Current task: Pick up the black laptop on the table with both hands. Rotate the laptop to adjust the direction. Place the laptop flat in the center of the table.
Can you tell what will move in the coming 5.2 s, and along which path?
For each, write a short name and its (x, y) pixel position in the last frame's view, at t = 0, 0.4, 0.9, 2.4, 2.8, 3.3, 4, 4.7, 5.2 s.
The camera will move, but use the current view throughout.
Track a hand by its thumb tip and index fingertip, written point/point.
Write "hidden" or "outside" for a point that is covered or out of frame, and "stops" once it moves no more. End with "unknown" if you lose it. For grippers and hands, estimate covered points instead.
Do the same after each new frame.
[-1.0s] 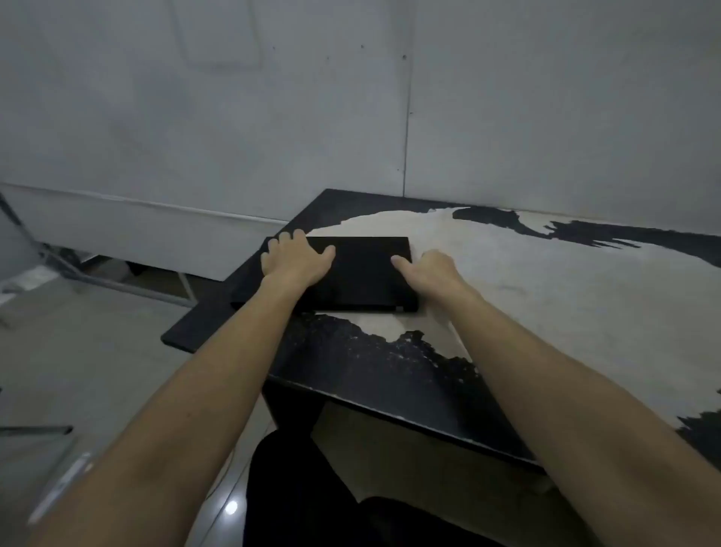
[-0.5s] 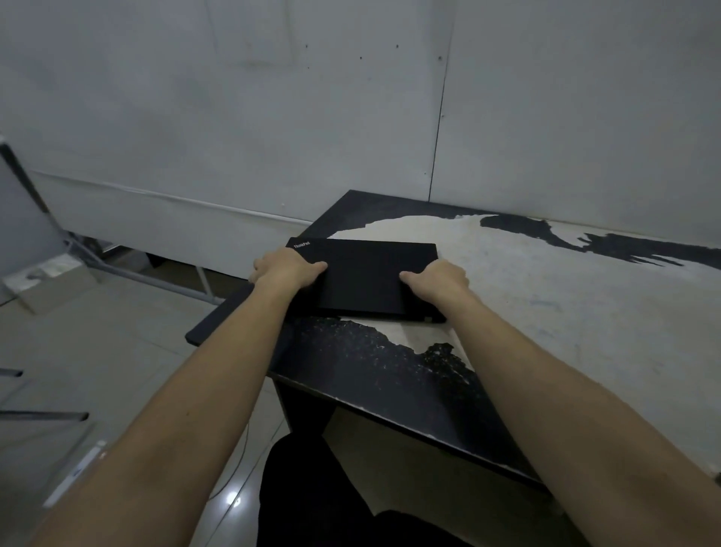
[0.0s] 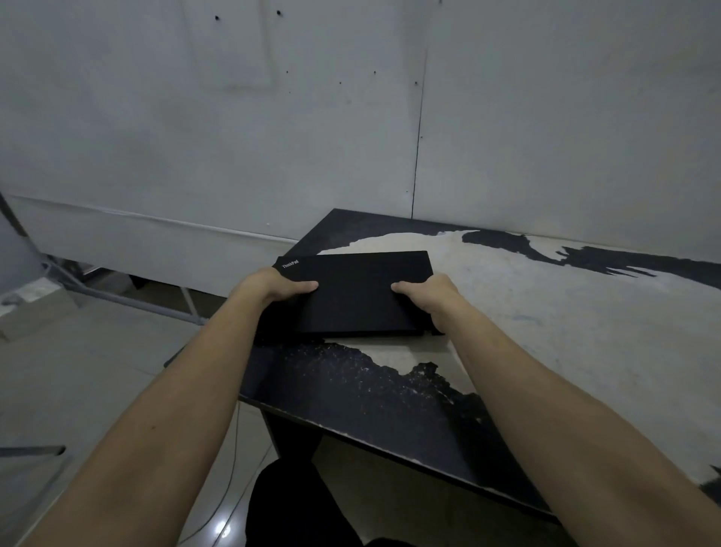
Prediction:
black laptop: (353, 292) (357, 284) (372, 257) (427, 309) (439, 298) (475, 247) (495, 251) (523, 277) (525, 267)
left hand: (319, 288)/(294, 292) (306, 270)/(307, 288) (312, 249)/(324, 259) (416, 223)/(399, 227) (415, 200)/(404, 220) (393, 195)/(383, 220) (407, 233)/(414, 244) (442, 259)/(443, 261) (454, 252)/(454, 257)
right hand: (390, 283)/(411, 290) (404, 275)/(424, 281) (464, 237)/(459, 242) (456, 272)/(450, 260) (480, 244)/(458, 260) (628, 202)/(534, 206) (562, 249)/(569, 244) (573, 287)/(592, 288) (571, 271)/(599, 277)

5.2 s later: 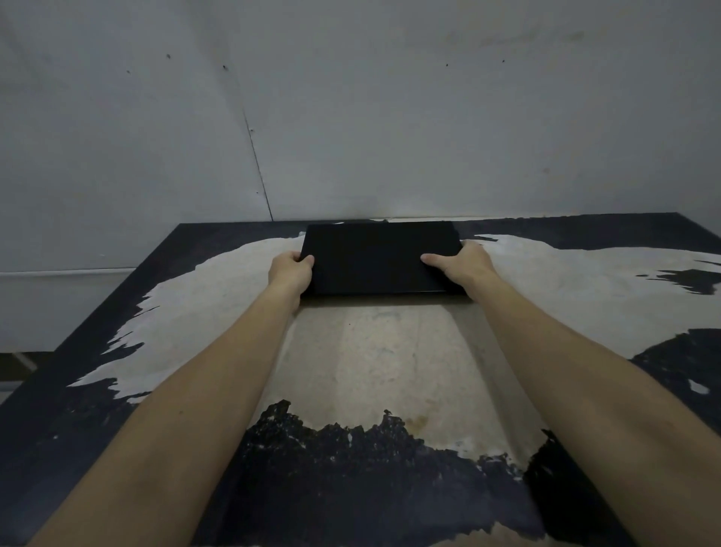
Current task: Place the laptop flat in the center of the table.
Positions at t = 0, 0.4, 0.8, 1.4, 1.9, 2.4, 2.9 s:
black laptop: (382, 258) (382, 255) (382, 257) (384, 256) (384, 247) (384, 239) (384, 239)
left hand: (310, 256)/(313, 260) (315, 253)/(312, 260) (320, 258)/(306, 262) (354, 286)/(359, 273) (356, 273)/(362, 262) (355, 265)/(361, 255) (370, 267)/(358, 251)
right hand: (421, 254)/(449, 254) (421, 249)/(456, 247) (422, 255)/(455, 250) (416, 284)/(416, 275) (417, 272)/(417, 269) (414, 263)/(416, 263) (418, 258)/(424, 250)

